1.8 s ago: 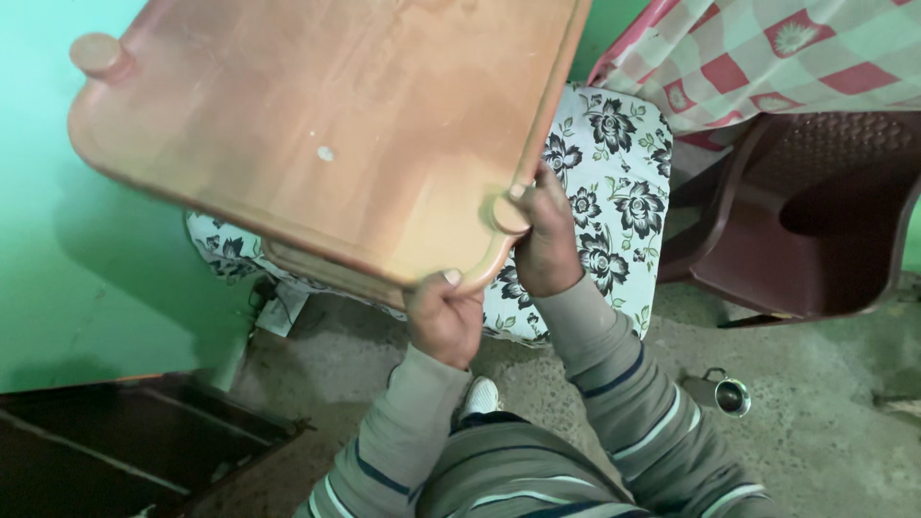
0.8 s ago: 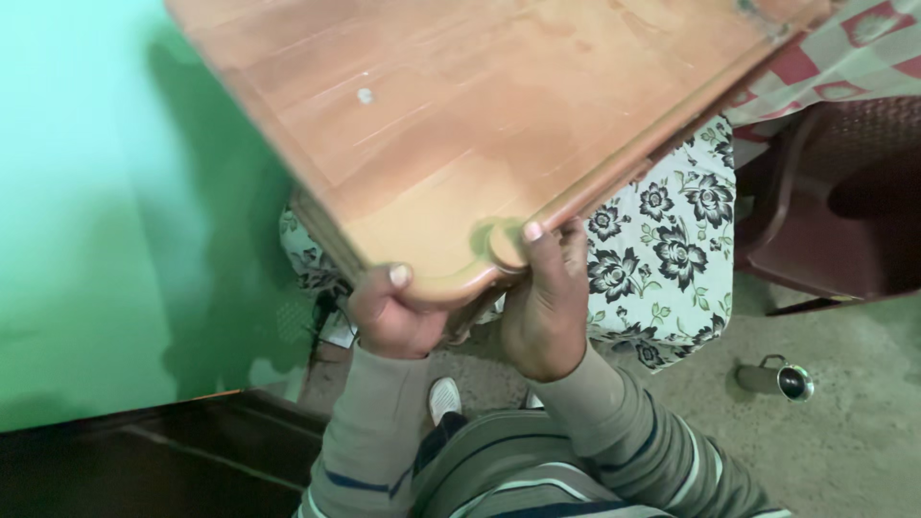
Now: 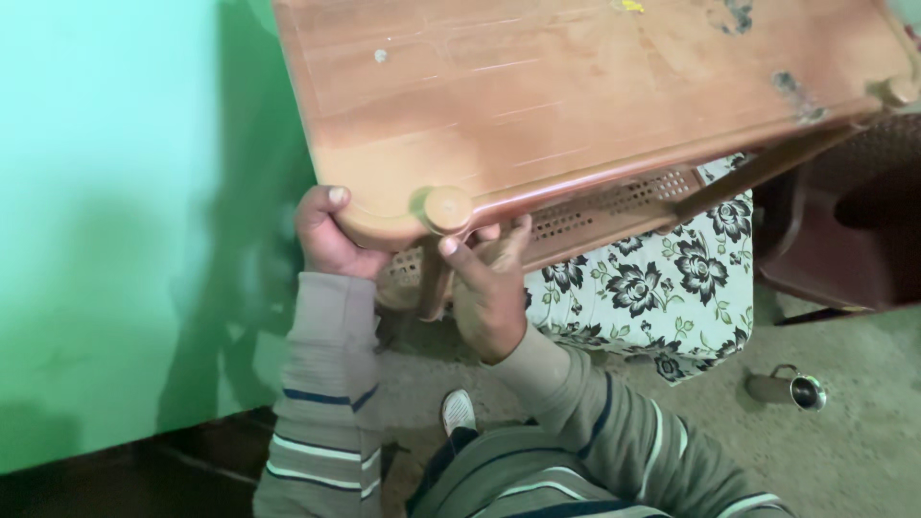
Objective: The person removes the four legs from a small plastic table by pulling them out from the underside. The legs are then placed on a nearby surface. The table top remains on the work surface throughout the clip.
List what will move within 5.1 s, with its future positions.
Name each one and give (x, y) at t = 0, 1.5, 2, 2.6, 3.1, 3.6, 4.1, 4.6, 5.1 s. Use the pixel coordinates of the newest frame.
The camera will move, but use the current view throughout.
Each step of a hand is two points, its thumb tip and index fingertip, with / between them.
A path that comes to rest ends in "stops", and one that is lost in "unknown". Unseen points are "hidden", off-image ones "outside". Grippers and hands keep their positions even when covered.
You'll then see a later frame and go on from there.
brown plastic table top: (561, 79) (575, 76) (577, 67) (599, 34) (602, 43) (596, 53) (605, 55) (596, 49) (565, 51)
brown table base with perforated shelf and legs: (576, 227) (540, 235) (551, 228) (543, 215) (536, 215) (526, 220) (535, 218) (551, 217) (517, 219)
left hand: (339, 195)/(374, 139) (428, 219)/(380, 213) (415, 214)/(362, 210) (383, 164)/(334, 143) (374, 152)/(312, 130) (381, 164)/(334, 152) (401, 171)/(353, 162) (405, 188)/(359, 169) (412, 210)/(393, 206)
right hand: (451, 246)/(508, 190) (634, 171)/(601, 171) (620, 168)/(606, 171) (605, 171)/(602, 174) (598, 178)/(597, 181) (602, 182)/(600, 187) (613, 180)/(610, 184) (467, 189)/(455, 191) (423, 173)/(412, 180)

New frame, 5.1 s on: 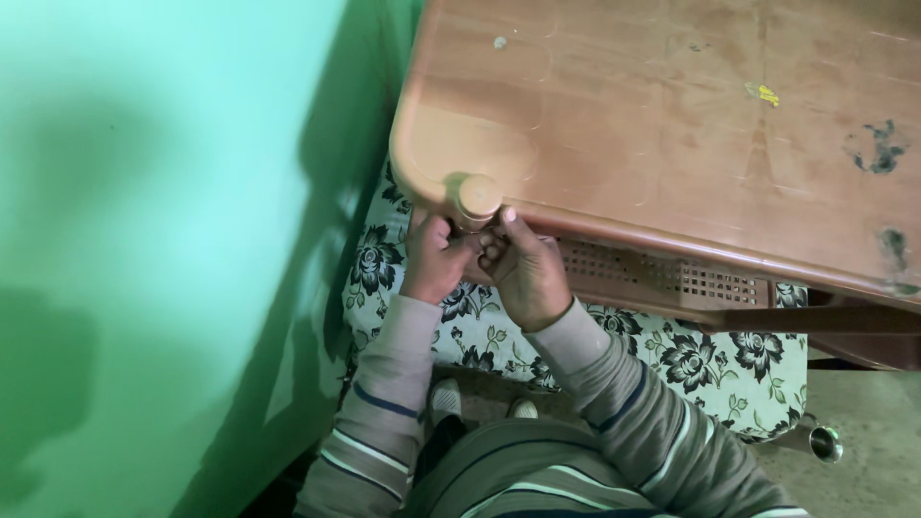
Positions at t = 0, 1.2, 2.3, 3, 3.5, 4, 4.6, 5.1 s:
brown plastic table top: (684, 115) (682, 127) (678, 121) (675, 118) (679, 120) (619, 141) stops
left hand: (482, 238)/(463, 230) (492, 235)/(485, 223) (502, 229)/(485, 208) (507, 235)/(485, 216) (491, 238)/(471, 209) (373, 177)/(393, 159) (398, 159)/(409, 173) (395, 149)/(404, 156)
right hand: (513, 214)/(497, 216) (502, 220)/(492, 217) (508, 216)/(501, 190) (496, 230)/(499, 200) (442, 260)/(477, 209) (427, 244)/(443, 224) (427, 237)/(439, 225) (430, 253)/(437, 231)

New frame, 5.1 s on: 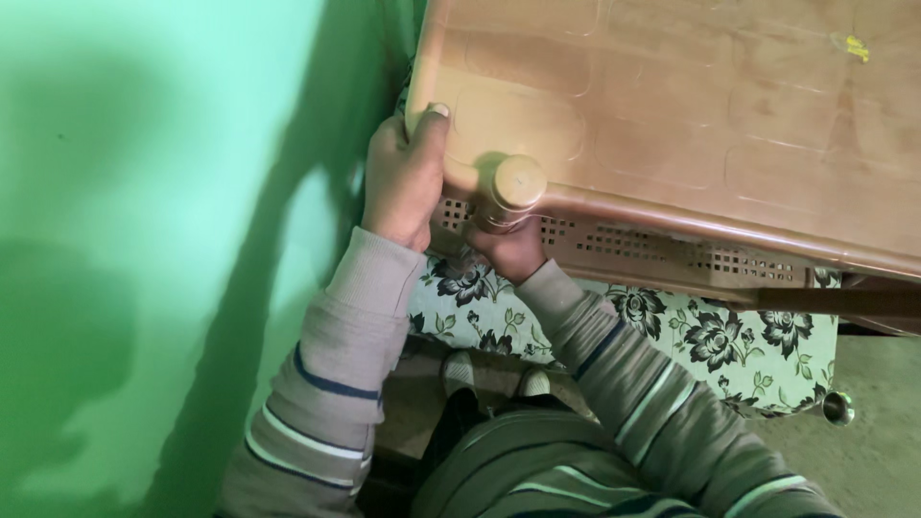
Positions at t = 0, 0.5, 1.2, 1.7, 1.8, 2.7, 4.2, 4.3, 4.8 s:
brown plastic table top: (705, 101) (707, 107) (727, 103) (739, 85) (737, 86) (798, 100) (794, 102) (808, 100) (800, 94)
left hand: (437, 109)/(443, 119) (444, 113)/(451, 126) (451, 94)/(462, 109) (449, 81)/(458, 102) (445, 77)/(453, 98) (458, 235)/(445, 221) (807, 278)/(795, 273) (823, 284)/(815, 277) (869, 303)/(868, 300)
right hand: (465, 229)/(472, 204) (453, 217)/(510, 198) (465, 223)/(477, 199) (471, 222)/(483, 192) (470, 225)/(483, 196) (519, 258)/(559, 194) outside/(894, 294) outside/(903, 295) outside/(915, 321)

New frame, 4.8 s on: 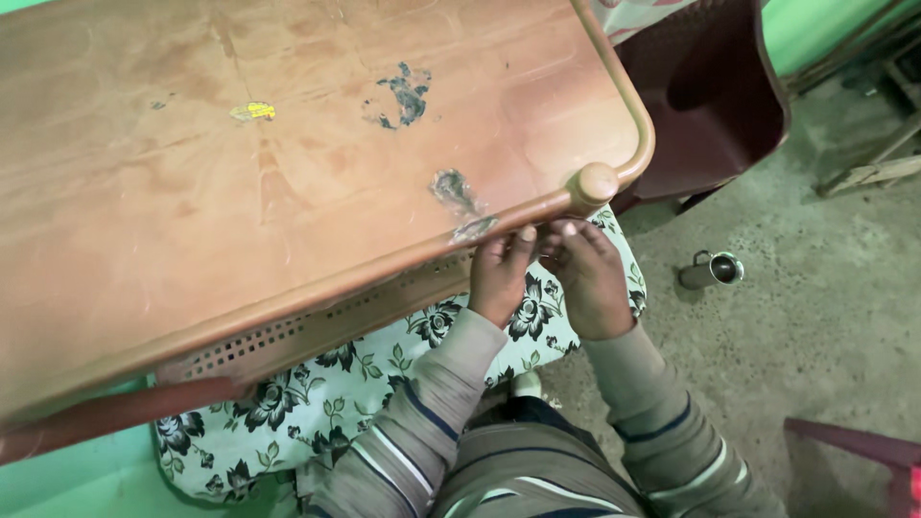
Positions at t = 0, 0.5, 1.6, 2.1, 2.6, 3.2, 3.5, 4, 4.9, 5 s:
brown plastic table top: (273, 144) (332, 123) (349, 130) (346, 130) (337, 118) stops
left hand: (529, 230)/(538, 222) (584, 222)/(579, 207) (604, 185)/(586, 180) (592, 190)/(576, 176) (574, 216)/(568, 193) (591, 177)/(570, 167) (586, 196)/(573, 177) (582, 197)/(568, 173) (590, 209)/(578, 175) (591, 191)/(580, 170)
right hand: (569, 230)/(559, 227) (603, 220)/(627, 187) (619, 145)/(606, 135) (617, 145)/(600, 136) (611, 143)/(595, 138) (618, 140)/(595, 137) (616, 140)/(600, 136) (614, 136)/(596, 131) stops

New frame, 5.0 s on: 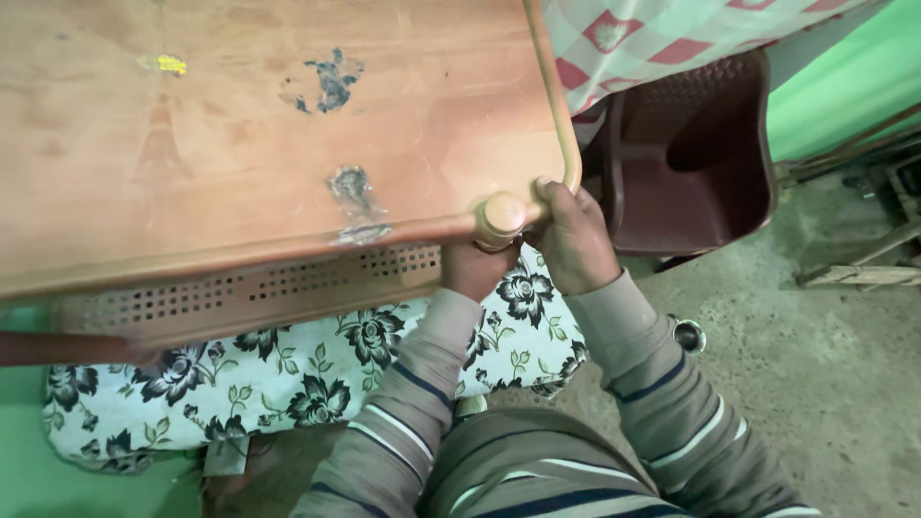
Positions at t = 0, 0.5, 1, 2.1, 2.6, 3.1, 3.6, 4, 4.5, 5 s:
brown plastic table top: (259, 115) (261, 115) (259, 113) (259, 117) (280, 105) (258, 107) (253, 113) (219, 128) (207, 142) (180, 145)
left hand: (522, 237)/(514, 213) (526, 239)/(507, 209) (524, 247)/(510, 215) (528, 236)/(511, 212) (530, 248)/(517, 218) (531, 249)/(518, 219) (527, 263)/(506, 219) (399, 264)/(391, 227) (182, 273)/(200, 237) (119, 288)/(140, 248)
right hand: (545, 184)/(529, 174) (545, 185)/(528, 177) (549, 184)/(531, 179) (550, 182)/(534, 175) (577, 150)/(560, 141) (576, 166)/(556, 163) (624, 233)/(613, 237) (478, 286)/(470, 288) (392, 262)/(365, 259) (352, 240)/(325, 245)

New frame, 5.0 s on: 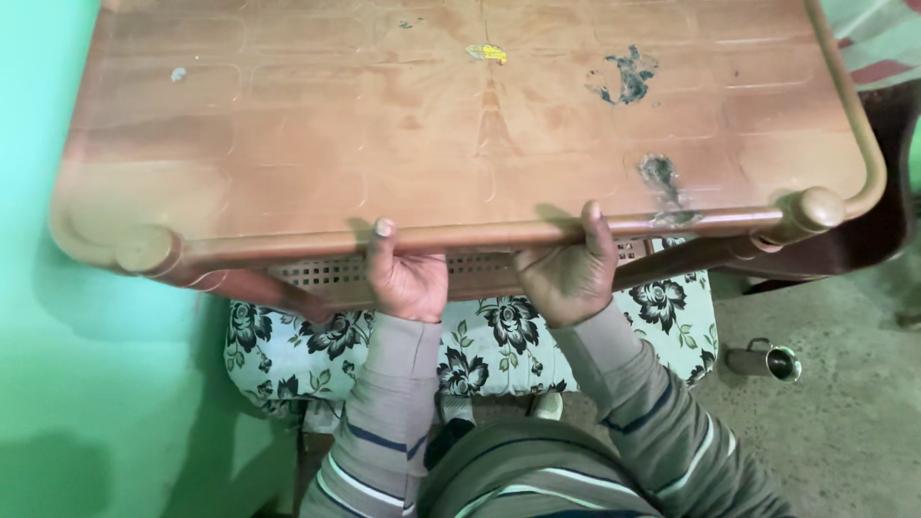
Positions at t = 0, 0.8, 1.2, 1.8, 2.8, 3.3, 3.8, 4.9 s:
brown plastic table top: (468, 104) (464, 95) (459, 89) (450, 88) (495, 116) (491, 130) (552, 150) (785, 167)
left hand: (386, 225)/(389, 194) (384, 231)/(377, 234) (361, 219)/(360, 208) (361, 223)/(360, 214) (421, 248)/(427, 232) (486, 274)/(453, 221) (602, 305)/(583, 266) (896, 261)/(849, 237)
right hand: (596, 208)/(560, 210) (575, 213)/(580, 220) (557, 203)/(565, 209) (552, 213)/(560, 220) (621, 238)/(609, 219) (661, 252)/(646, 217) (727, 273)/(701, 231) (866, 251)/(804, 230)

